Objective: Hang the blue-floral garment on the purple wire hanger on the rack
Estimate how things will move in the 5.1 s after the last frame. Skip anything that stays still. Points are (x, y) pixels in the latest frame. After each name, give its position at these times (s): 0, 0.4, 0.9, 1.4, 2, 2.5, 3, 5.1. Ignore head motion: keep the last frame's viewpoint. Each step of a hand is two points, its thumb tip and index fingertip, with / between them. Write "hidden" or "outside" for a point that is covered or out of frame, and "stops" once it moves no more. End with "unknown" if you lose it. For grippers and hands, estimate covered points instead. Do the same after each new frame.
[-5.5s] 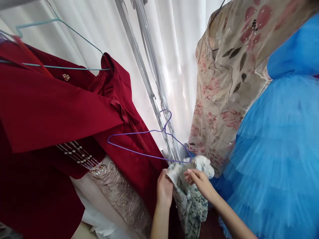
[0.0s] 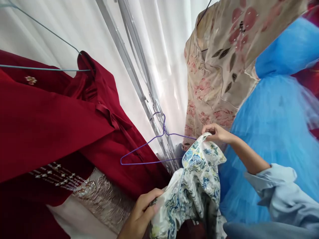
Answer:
blue-floral garment: (192, 189) (185, 184) (193, 181) (212, 179) (214, 178) (212, 174) (187, 170) (140, 230)
purple wire hanger: (162, 149) (162, 149) (162, 149) (162, 149) (162, 149) (162, 149) (169, 144) (138, 163)
left hand: (156, 204)/(160, 194) (147, 208)/(155, 202) (133, 191)/(131, 189) (177, 182)/(168, 172) (188, 186)/(191, 189) (175, 196)/(173, 194) (132, 162)/(130, 157) (158, 146)/(172, 145)
right hand: (204, 142)/(203, 138) (190, 147)/(192, 146) unknown

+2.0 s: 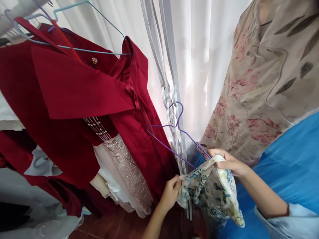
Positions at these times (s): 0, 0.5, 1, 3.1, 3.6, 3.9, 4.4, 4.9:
blue-floral garment: (212, 189) (211, 185) (185, 167) (127, 187) (153, 182) (157, 173) (167, 163) (170, 163)
purple wire hanger: (177, 141) (177, 141) (174, 135) (140, 140) (167, 138) (178, 137) stops
left hand: (182, 181)/(185, 186) (167, 182)/(167, 180) (143, 139)/(143, 134) (162, 134)/(177, 138) unknown
right hand: (216, 165)/(218, 162) (216, 150)/(222, 154) (207, 152)/(205, 153) (168, 194)/(170, 181) (176, 207)/(176, 198) (173, 195)/(175, 202) (163, 197)/(167, 208) (168, 136)/(168, 143)

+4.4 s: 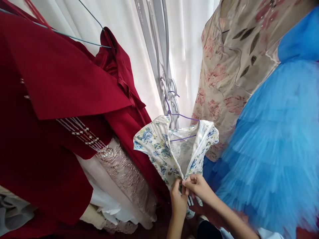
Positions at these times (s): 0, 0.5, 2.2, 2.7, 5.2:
blue-floral garment: (172, 153) (179, 148) (192, 192) (205, 178) (180, 145)
left hand: (186, 186)/(187, 186) (194, 184)/(196, 186) (194, 169)/(197, 164) (182, 178)/(180, 178) unknown
right hand: (181, 181)/(187, 189) (176, 120)/(177, 127) unknown

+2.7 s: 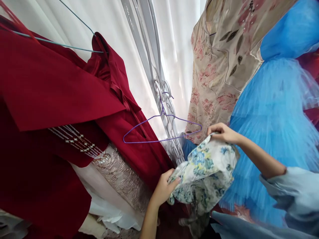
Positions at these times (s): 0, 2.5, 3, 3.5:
blue-floral garment: (204, 176) (177, 145) (173, 160) (173, 157)
purple wire hanger: (162, 127) hidden hidden (176, 116)
right hand: (209, 138)/(210, 139) (204, 164)/(189, 150) (199, 166)/(196, 172) (186, 168)/(191, 171)

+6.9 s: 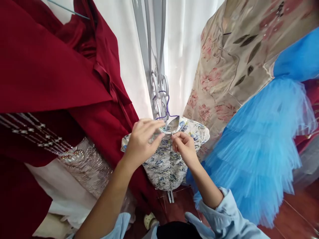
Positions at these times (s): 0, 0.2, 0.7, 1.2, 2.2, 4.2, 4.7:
blue-floral garment: (167, 158) (168, 159) (156, 154) (192, 207) (197, 181) (139, 226) (160, 189)
left hand: (164, 134)/(165, 126) (170, 133)/(172, 135) (106, 130)/(105, 131) (184, 174)/(184, 176) (185, 179)/(187, 183) unknown
right hand: (173, 137)/(174, 142) (172, 135)/(175, 141) (175, 171)/(178, 175) (189, 168)/(179, 183) (210, 132)/(211, 133) (210, 211)/(187, 176) (195, 197)/(190, 193)

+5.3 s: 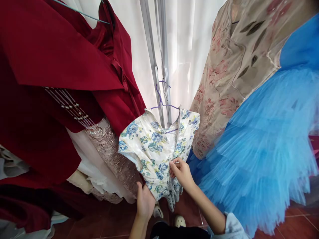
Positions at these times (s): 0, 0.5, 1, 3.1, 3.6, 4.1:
blue-floral garment: (157, 153) (160, 144) (158, 137) (174, 197) (175, 175) (157, 149)
left hand: (142, 179)/(154, 171) (158, 169)/(153, 165) (168, 166)/(167, 169) (180, 173)/(184, 166) (158, 169)/(156, 173) (129, 129)/(133, 130)
right hand: (170, 161)/(172, 165) (169, 158)/(172, 164) (164, 128)/(167, 135) (176, 181)/(172, 182) (181, 158)/(173, 149) (177, 123)/(178, 125)

